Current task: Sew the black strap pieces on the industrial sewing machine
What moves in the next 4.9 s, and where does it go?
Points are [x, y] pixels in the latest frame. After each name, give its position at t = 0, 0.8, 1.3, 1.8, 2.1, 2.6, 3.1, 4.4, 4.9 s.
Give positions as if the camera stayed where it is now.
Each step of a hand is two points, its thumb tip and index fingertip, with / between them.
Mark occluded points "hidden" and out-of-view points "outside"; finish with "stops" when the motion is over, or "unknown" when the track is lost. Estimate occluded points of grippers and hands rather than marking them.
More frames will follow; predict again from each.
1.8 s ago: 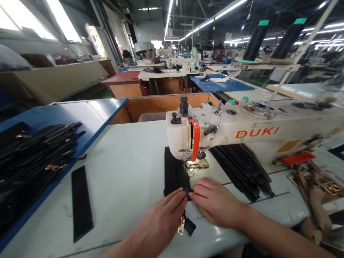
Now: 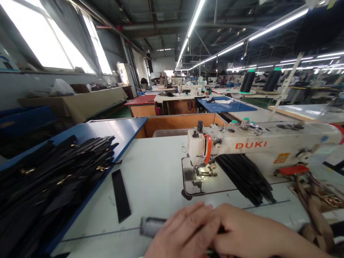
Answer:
black zipper panel with gold pull: [156, 227] [156, 208] [159, 193] [157, 199] [145, 210] stops
black fabric strip: [121, 195] [121, 195] [121, 195] [121, 195] [121, 195] [121, 195] [121, 195] [139, 203] [156, 190]
left hand: outside/[219, 225] [172, 189]/[171, 183] [169, 158]/[171, 159] [152, 160]/[150, 157] [125, 221]/[124, 196] [118, 222]/[122, 209] [107, 226]/[110, 235] [114, 250]/[133, 218] unknown
right hand: [214, 245]/[212, 257] [162, 178]/[164, 156] [170, 219]/[169, 198] [174, 218]/[168, 202] [181, 210]/[176, 197] [182, 211]/[176, 202] [182, 211]/[176, 205] [147, 202]/[142, 215] [148, 185]/[146, 190]

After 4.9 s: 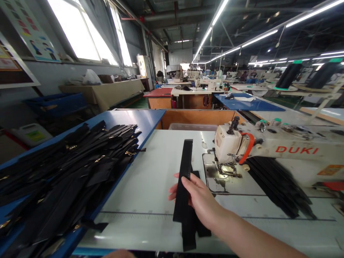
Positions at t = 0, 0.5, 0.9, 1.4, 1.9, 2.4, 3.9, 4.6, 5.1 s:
black zipper panel with gold pull: [195, 219] [195, 219] [198, 190] [187, 203] [200, 203] [207, 208] [207, 203] [206, 203] [208, 210]
black fabric strip: [184, 181] [186, 205] [188, 204] [195, 208] [205, 204] [217, 213] [216, 207] [216, 206] [220, 215]
right hand: [181, 175]/[175, 178] [186, 187]/[173, 211] [199, 211]/[192, 208] [202, 223]/[201, 218] [209, 201]/[207, 192] [217, 210]/[212, 200] [216, 209]/[210, 198] [218, 201]/[214, 192] [218, 195]/[217, 197]

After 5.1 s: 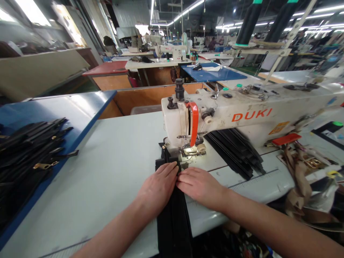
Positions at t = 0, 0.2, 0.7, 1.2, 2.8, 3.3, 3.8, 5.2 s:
black zipper panel with gold pull: [167, 208] [167, 211] [176, 195] [177, 193] [176, 182] stops
black fabric strip: [180, 209] [181, 210] [186, 195] [187, 194] [188, 185] stops
left hand: [176, 176]/[180, 169] [177, 177]/[181, 169] [184, 167]/[186, 161] [184, 165]/[185, 159] unknown
right hand: [179, 187]/[179, 187] [180, 185]/[180, 187] [186, 174]/[187, 177] [186, 172]/[187, 174] [209, 216]/[200, 212] [209, 216]/[199, 212] [210, 219]/[200, 216] [213, 218]/[203, 214]

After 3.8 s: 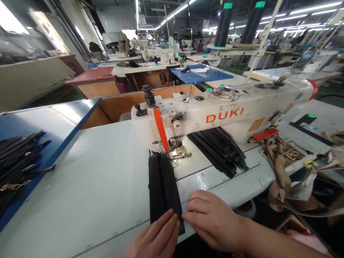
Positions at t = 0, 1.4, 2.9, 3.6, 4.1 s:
black zipper panel with gold pull: [159, 190] [159, 191] [160, 192] [157, 164] [156, 157]
black fabric strip: [171, 191] [171, 190] [171, 192] [167, 166] [163, 158]
left hand: [171, 242]/[181, 227] [163, 247]/[181, 230] [171, 242]/[180, 228] [161, 189]/[171, 181] [161, 165]/[165, 162]
right hand: [192, 224]/[183, 223] [195, 223]/[187, 220] [191, 229]/[182, 226] [177, 182]/[178, 182] [176, 167]/[176, 170]

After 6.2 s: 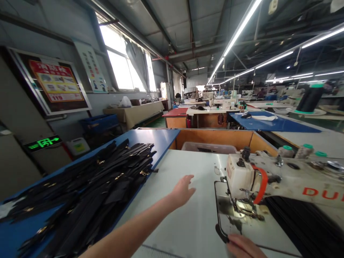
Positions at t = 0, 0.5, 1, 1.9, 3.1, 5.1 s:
black zipper panel with gold pull: hidden [103, 204] [126, 206] [210, 235] [224, 232] [229, 228]
left hand: [195, 182]/[193, 177] [93, 216]/[94, 211] [124, 196]/[124, 193] [205, 200]/[205, 195] [213, 183]/[210, 182] [230, 256]/[243, 247]

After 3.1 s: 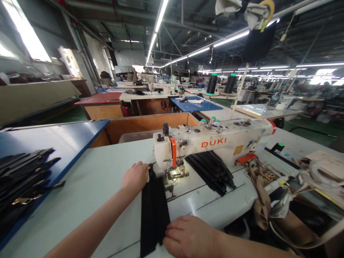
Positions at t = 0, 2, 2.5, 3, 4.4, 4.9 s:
black zipper panel with gold pull: [154, 209] [146, 206] [145, 202] [150, 206] [151, 214] [151, 216]
black fabric strip: hidden [167, 230] [160, 227] [164, 229] [160, 218] [159, 218]
left hand: [149, 170]/[146, 171] [152, 228]/[163, 212] [143, 234]/[155, 221] [155, 245]/[153, 235] [152, 202]/[162, 188] [153, 204]/[162, 188]

